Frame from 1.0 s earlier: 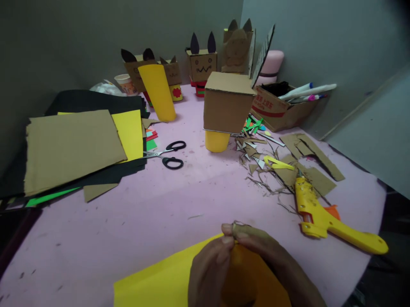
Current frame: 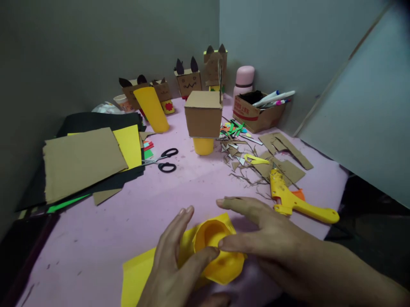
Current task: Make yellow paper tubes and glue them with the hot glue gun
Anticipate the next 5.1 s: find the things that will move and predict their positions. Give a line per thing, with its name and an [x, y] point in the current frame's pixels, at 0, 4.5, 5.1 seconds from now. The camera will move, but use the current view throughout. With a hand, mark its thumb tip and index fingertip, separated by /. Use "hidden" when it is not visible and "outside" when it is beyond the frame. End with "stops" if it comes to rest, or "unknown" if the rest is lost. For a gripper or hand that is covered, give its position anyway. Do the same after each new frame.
short yellow paper tube: [218, 250] hidden [219, 235]
right hand: [258, 248]/[218, 247] [246, 246]/[230, 227] [235, 260]/[233, 210]

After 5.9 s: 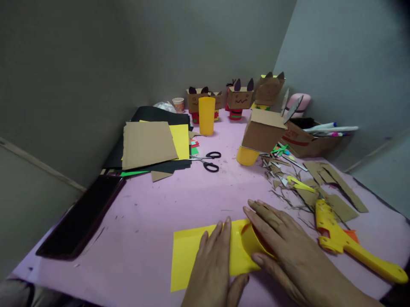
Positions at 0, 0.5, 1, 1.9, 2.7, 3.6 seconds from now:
yellow hot glue gun: [345, 242] [345, 242] [345, 242] [339, 236] stops
left hand: [233, 270]/[230, 226] [235, 273]/[229, 228] [235, 272]/[233, 228] [231, 267]/[232, 229] [223, 254]/[226, 217] [181, 214]/[185, 209]
right hand: [255, 249]/[243, 214] [265, 248]/[255, 208] [262, 248]/[246, 219] [342, 251]/[339, 231] [315, 276]/[300, 250] [287, 277]/[276, 252]

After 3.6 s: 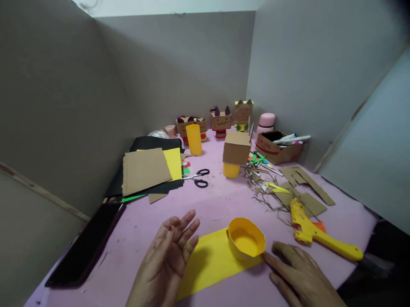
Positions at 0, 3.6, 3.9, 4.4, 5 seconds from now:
short yellow paper tube: [246, 240] [246, 240] [246, 240] [246, 240] [236, 227]
yellow paper strip: [215, 260] [215, 260] [215, 260] [221, 259] [218, 293]
left hand: [173, 224]/[177, 221] outside [181, 300]/[182, 260] [214, 254]/[214, 237] [218, 265]/[214, 268]
right hand: [273, 275]/[262, 254] outside [300, 301]/[285, 282] [272, 264]/[264, 247] [271, 272]/[263, 253]

